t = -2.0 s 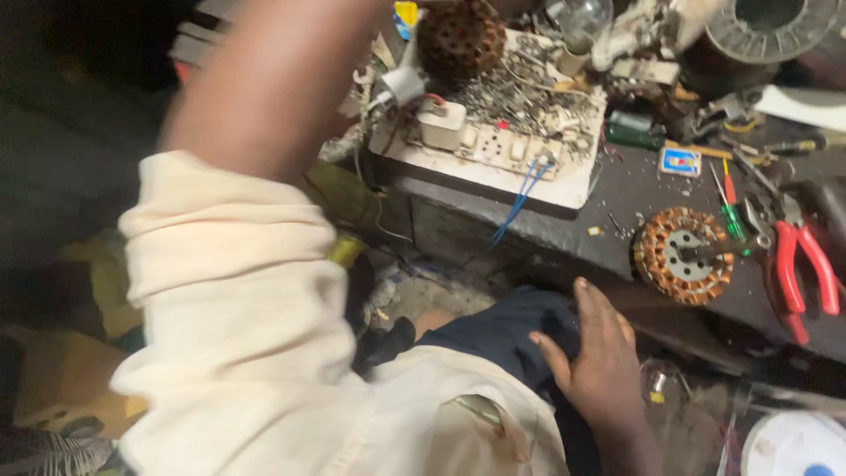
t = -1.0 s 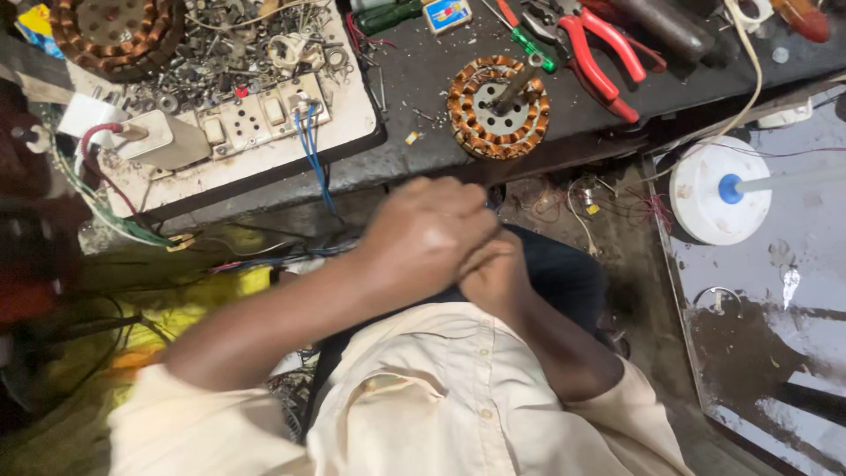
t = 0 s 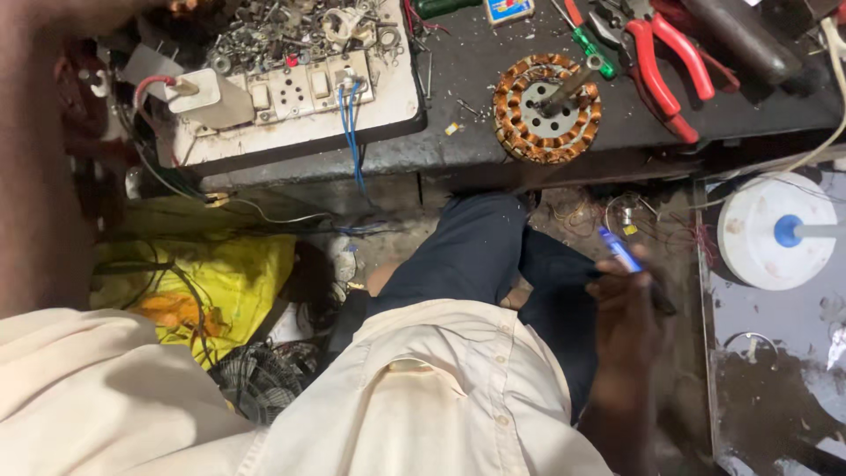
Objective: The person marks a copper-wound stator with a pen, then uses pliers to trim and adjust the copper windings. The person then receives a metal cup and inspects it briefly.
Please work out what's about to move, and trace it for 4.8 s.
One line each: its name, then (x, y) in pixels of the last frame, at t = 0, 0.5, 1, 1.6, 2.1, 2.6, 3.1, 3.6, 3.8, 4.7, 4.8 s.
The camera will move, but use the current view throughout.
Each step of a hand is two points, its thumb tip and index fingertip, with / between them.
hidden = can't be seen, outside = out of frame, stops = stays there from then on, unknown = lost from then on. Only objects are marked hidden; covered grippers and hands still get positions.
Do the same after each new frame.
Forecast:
copper-wound stator with brownish core: (185, 5) (209, 6) outside (501, 185) (501, 199) (498, 200) stops
blue marker pen: (634, 268) (581, 270) (587, 280) (551, 272) (555, 272) (554, 266) (547, 263) (546, 259) (550, 259) (562, 250) (575, 260)
right hand: (648, 277)/(644, 252) (583, 277)/(579, 252) (570, 283)/(583, 262) (517, 261)/(545, 241) (525, 251)/(543, 233) (528, 243)/(541, 233) (520, 240)/(532, 228) (524, 240)/(537, 228) (528, 238)/(538, 227) (539, 232)/(550, 221) (547, 236)/(560, 224)

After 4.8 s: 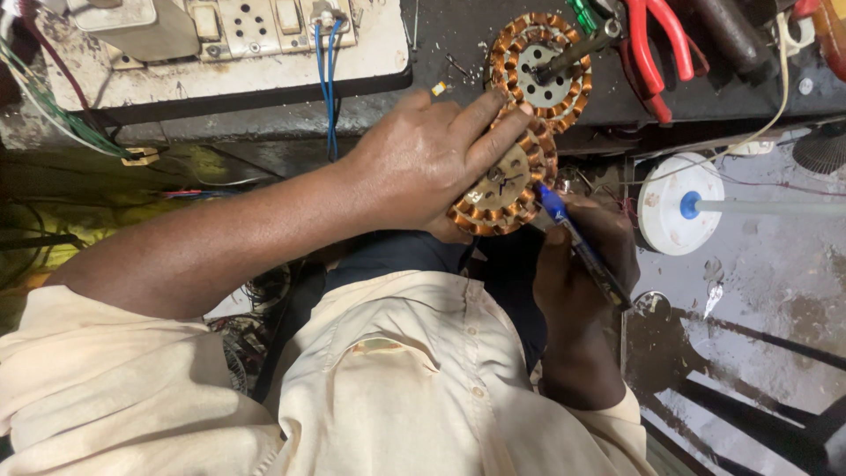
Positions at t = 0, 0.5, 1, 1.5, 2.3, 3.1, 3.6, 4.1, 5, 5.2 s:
copper-wound stator with brownish core: (500, 176) (497, 172) (489, 169) outside hidden hidden hidden hidden hidden hidden
blue marker pen: (582, 245) (567, 271) (564, 273) (584, 257) (530, 280) (603, 344) (635, 327) (575, 319) (552, 291) (537, 276)
blue marker cap: hidden hidden hidden hidden hidden (547, 219) (527, 243) (537, 260) (544, 244) (531, 241)
left hand: (465, 231)/(524, 105) (456, 242)/(515, 99) (443, 244)/(505, 83) (206, 48)/outside outside (561, 186)/(567, 153) (538, 244)/(554, 204) (535, 273)/(579, 225) (544, 332)/(554, 207) (541, 333)/(545, 207)
right hand: (554, 218)/(567, 206) (541, 249)/(561, 230) (545, 252)/(560, 237) (559, 250)/(584, 232) (508, 265)/(525, 250) (578, 322)/(600, 313) (620, 313)/(638, 296) (555, 304)/(576, 295) (538, 275)/(554, 265) (522, 268)/(532, 260)

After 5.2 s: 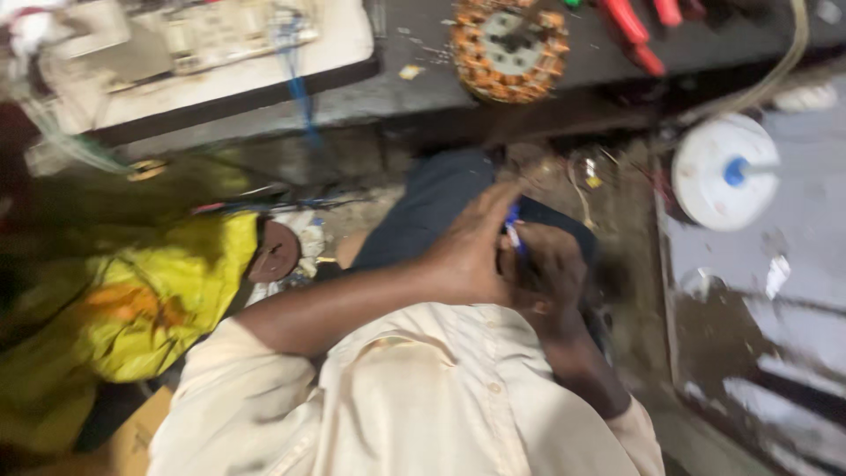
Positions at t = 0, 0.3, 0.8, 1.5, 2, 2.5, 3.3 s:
blue marker pen: (521, 249) (515, 249) (534, 224) hidden hidden hidden hidden
blue marker cap: (512, 214) (503, 217) (467, 230) hidden hidden hidden hidden
left hand: (533, 307)/(521, 179) (528, 297)/(516, 187) (453, 266)/(468, 211) (7, 94)/outside (133, 11)/outside (391, 69)/outside (526, 28)/outside
right hand: (507, 243)/(512, 233) (495, 244)/(506, 228) (517, 227)/(516, 210) (499, 248)/(516, 198) (477, 256)/(500, 202) (467, 252)/(487, 202) (500, 295)/(527, 252)

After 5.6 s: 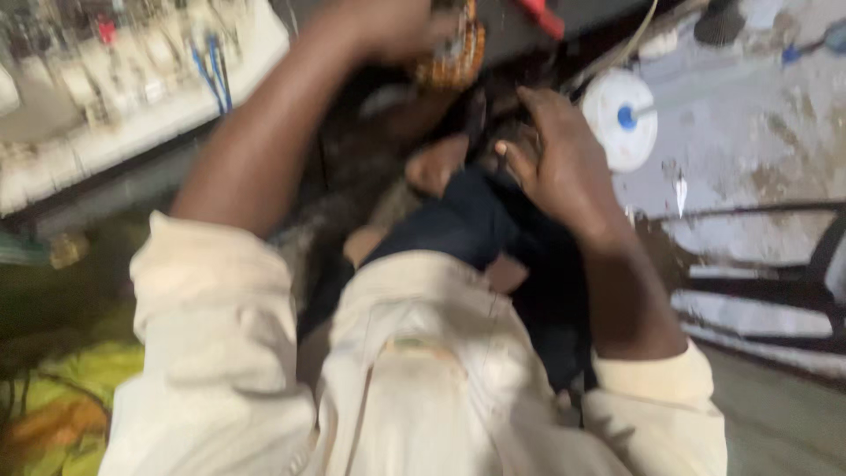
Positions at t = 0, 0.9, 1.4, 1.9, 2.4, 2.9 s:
copper-wound stator with grey core and shaft: (439, 40) (424, 100) (415, 90) (418, 85) (422, 80) (425, 90)
small red-handled cutting pliers: hidden (535, 13) (492, 215) (482, 198) (490, 183) (492, 182)
left hand: (449, 51)/(444, 25) (431, 105)/(436, 76) (451, 77)/(443, 52) unknown
right hand: (501, 154)/(525, 95) (536, 93)/(564, 48) (493, 255)/(479, 230) (500, 232)/(477, 228) (496, 215)/(479, 202) (492, 210)/(472, 193)

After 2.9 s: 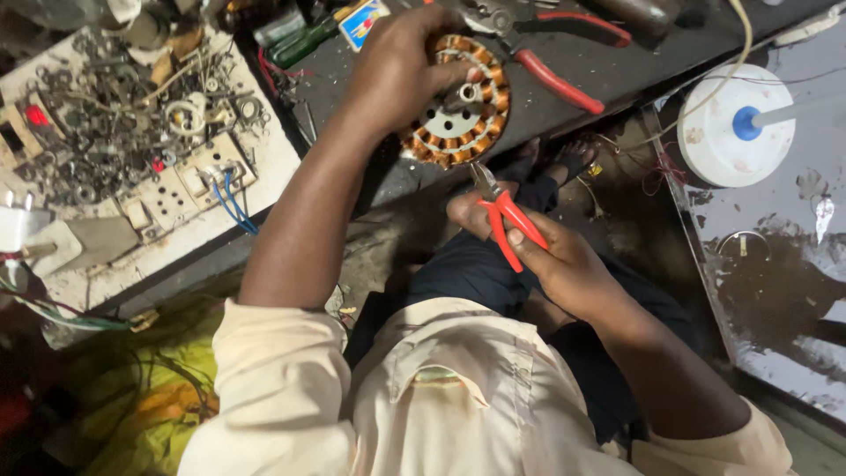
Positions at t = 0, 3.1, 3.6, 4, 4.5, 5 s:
copper-wound stator with grey core and shaft: (451, 106) (434, 108) (434, 118) (434, 125) (434, 134) (439, 134)
small red-handled cutting pliers: (504, 216) (487, 203) (476, 208) (475, 207) (471, 231) (470, 229)
left hand: (473, 75)/(454, 26) (466, 81)/(467, 81) unknown
right hand: (513, 236)/(498, 212) (488, 220)/(474, 215) (474, 237)/(458, 225) (457, 239)/(455, 229) (456, 260)/(451, 243) (453, 253)/(450, 239)

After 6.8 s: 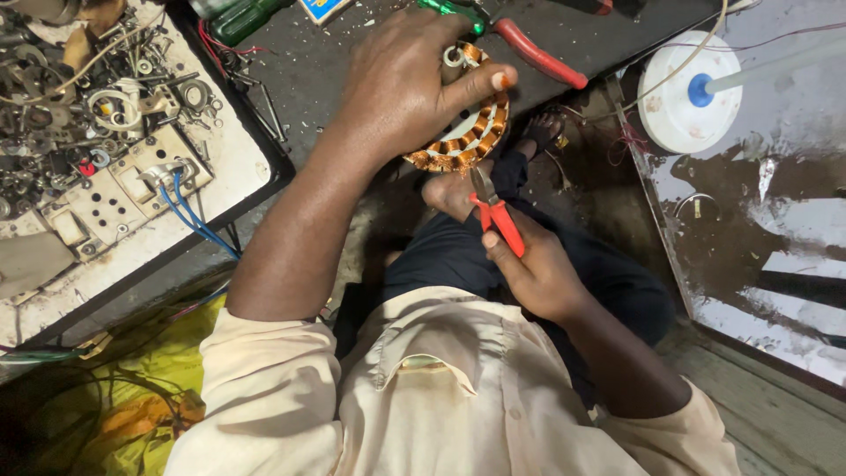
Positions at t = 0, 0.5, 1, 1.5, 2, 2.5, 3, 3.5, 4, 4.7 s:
copper-wound stator with grey core and shaft: (449, 111) (442, 110) (441, 109) (447, 98) (443, 103) (440, 104) (435, 106) (428, 116) (426, 117) (430, 123)
small red-handled cutting pliers: (494, 216) (490, 217) (492, 209) (490, 208) (488, 214) (483, 215) (474, 215) (464, 210) (471, 215) (459, 216)
left hand: (510, 80)/(463, 27) (515, 102)/(462, 2) (516, 118)/outside (519, 140)/(483, 3) (522, 133)/(480, 9) (522, 131)/(473, 13) (513, 110)/(463, 16) (496, 88)/(451, 38) (487, 74)/(443, 60) (486, 64)/(425, 88)
right hand: (486, 237)/(482, 206) (486, 240)/(482, 229) (498, 233)/(496, 242) (498, 222)/(489, 236) (489, 225)/(475, 230) (482, 229)/(464, 227) (466, 248)/(454, 234) (444, 222)/(444, 206) (457, 243)/(451, 224) (442, 236)/(447, 222)

